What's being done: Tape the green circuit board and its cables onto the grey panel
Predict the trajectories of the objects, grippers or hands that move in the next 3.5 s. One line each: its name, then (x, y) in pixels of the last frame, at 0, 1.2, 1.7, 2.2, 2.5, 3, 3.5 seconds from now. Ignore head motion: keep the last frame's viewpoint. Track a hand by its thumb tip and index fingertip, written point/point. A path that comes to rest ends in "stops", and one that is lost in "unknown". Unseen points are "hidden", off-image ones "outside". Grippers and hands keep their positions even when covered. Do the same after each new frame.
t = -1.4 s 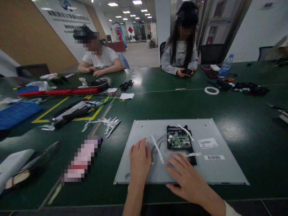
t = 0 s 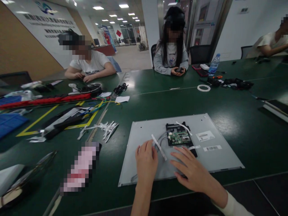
grey metal panel: (176, 147) (180, 148) (182, 146) (184, 144) (189, 142) (202, 138) (225, 128)
green circuit board with black bracket and cables: (179, 137) (179, 138) (181, 134) (182, 131) (185, 129) (196, 124) (221, 118)
white tape strip: (159, 147) (160, 149) (161, 145) (162, 140) (165, 134) (175, 126) (201, 112)
white tape strip: (184, 127) (187, 130) (188, 127) (189, 125) (193, 123) (204, 121) (231, 116)
right hand: (178, 173)/(170, 164) (187, 179)/(178, 157) unknown

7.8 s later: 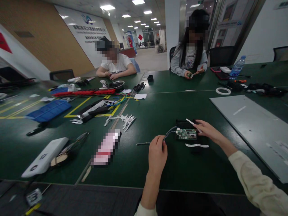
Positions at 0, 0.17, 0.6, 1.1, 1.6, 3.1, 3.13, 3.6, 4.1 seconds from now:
green circuit board with black bracket and cables: (187, 134) (188, 131) (189, 131) (192, 130) (191, 128) (186, 127) (185, 128) (189, 129) (189, 131)
white tape strip: (197, 145) (199, 140) (199, 140) (197, 139) (195, 124) (173, 133) (174, 133) (176, 134) (178, 136)
left hand: (163, 142)/(167, 137) (163, 143)/(167, 137) (170, 142)/(174, 136) (192, 123)/(194, 120) (188, 124)/(190, 120) (180, 120)/(184, 119) (180, 120)/(183, 118) (182, 122)/(185, 120) (183, 124)/(186, 122)
right hand: (197, 126)/(195, 121) (198, 125)/(196, 119) (207, 132)/(204, 129) (202, 139)/(202, 138) (202, 126)/(200, 128) (183, 128)/(183, 120) (186, 126)/(185, 119) (194, 123)/(197, 125) (196, 120)/(198, 122)

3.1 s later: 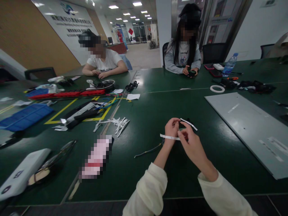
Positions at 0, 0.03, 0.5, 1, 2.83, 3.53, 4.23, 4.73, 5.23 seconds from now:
green circuit board with black bracket and cables: (184, 130) (183, 131) (186, 132) (187, 133) (188, 134) (187, 133) (187, 135) (189, 133) (188, 133)
white tape strip: (234, 108) (234, 108) (234, 108) (234, 108) (234, 108) (220, 103) (175, 126) (184, 133) (182, 136)
white tape strip: (189, 124) (189, 124) (187, 121) (188, 121) (174, 132) (175, 131) (178, 133) (180, 137) (178, 137)
white tape strip: (170, 137) (172, 137) (173, 138) (175, 139) (173, 139) (173, 138) (177, 142) (177, 145) (176, 144)
left hand: (177, 123)/(181, 122) (177, 123)/(180, 121) (179, 125)/(182, 123) (180, 127)/(183, 125) (182, 126)/(185, 126) (182, 126)/(186, 126) (191, 128)/(192, 128) (195, 133)/(195, 125) (194, 141)/(188, 123)
right hand: (181, 133)/(181, 124) (184, 131)/(182, 123) (191, 124)/(194, 126) (193, 122)/(195, 124) (243, 93)/(243, 92) (222, 107)/(221, 106) (180, 131)/(177, 115) (187, 131)/(183, 117) (227, 120)/(232, 115)

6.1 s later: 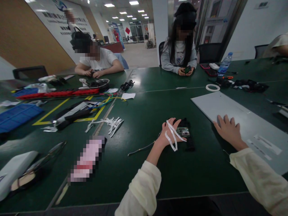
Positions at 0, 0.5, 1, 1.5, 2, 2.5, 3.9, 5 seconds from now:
grey metal panel: (236, 125) (229, 125) (228, 124) (218, 128) (194, 134) (192, 132) hidden (182, 136)
green circuit board with black bracket and cables: (182, 132) (182, 132) (182, 132) (181, 124) (180, 124) (186, 127) (182, 130) (183, 130)
white tape strip: (176, 132) (177, 134) (174, 132) (168, 126) (168, 127) (179, 129) (156, 147) (171, 134)
white tape strip: (173, 134) (173, 136) (171, 134) (166, 133) (165, 131) (175, 132) (153, 152) (168, 138)
white tape strip: (170, 141) (170, 142) (168, 141) (162, 139) (161, 139) (171, 137) (151, 163) (163, 145)
left hand: (187, 141)/(181, 120) (187, 142)/(182, 120) (185, 142)/(180, 120) (184, 136)/(177, 111) (183, 135)/(177, 112) (190, 139)/(185, 117) (164, 148)/(160, 129) (180, 140)/(179, 122)
right hand: (215, 123)/(219, 117) (211, 125)/(214, 118) (209, 125)/(211, 118) (200, 136)/(200, 125) (190, 166)/(180, 153) (221, 131)/(222, 122) unknown

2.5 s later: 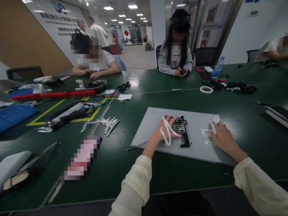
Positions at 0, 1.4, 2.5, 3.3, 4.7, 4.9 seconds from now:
grey metal panel: (184, 132) hidden (175, 136) stops
white tape strip: (171, 129) (149, 146) (164, 134) (164, 132) (162, 129) (164, 127)
white tape strip: (168, 131) (146, 151) (161, 138) (161, 136) (164, 137) (164, 136)
white tape strip: (164, 136) (144, 161) (156, 144) (157, 140) (160, 144) (161, 143)
left hand: (181, 138)/(177, 117) (156, 147)/(153, 129) (172, 139)/(172, 122) (173, 137)/(173, 124) (176, 133)/(173, 116) (176, 133)/(172, 115)

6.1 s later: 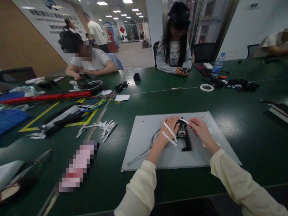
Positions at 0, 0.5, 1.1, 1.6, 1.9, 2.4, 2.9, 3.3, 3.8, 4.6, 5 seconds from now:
white tape strip: (184, 121) (183, 122) (182, 121) (183, 121) (181, 115) (181, 121) (182, 122) (182, 122) (184, 124) stops
white tape strip: (171, 131) (171, 131) (173, 131) (173, 130) (174, 131) (173, 130) (173, 131) (174, 130) (173, 129) (173, 143) (170, 146)
white tape strip: (169, 139) (170, 139) (171, 139) (172, 138) (172, 138) (172, 138) (172, 138) (172, 138) (171, 137) (174, 151) (171, 155)
left hand: (179, 125)/(180, 119) (179, 126)/(180, 119) (179, 126)/(180, 121) (178, 126)/(178, 116) (179, 126)/(176, 112) (179, 126)/(179, 120) (178, 126)/(180, 120) (177, 127)/(180, 120) (177, 124)/(176, 113) (177, 129)/(171, 116) (175, 132)/(169, 121)
right hand: (189, 122)/(189, 122) (187, 124)/(187, 124) (189, 126)/(187, 125) (189, 123)/(187, 122) (189, 121)/(188, 120) (188, 125)/(186, 123) (188, 127)/(188, 124) (190, 129)/(189, 126) (197, 130)/(195, 128) (186, 148)/(185, 150) (191, 144)/(187, 145)

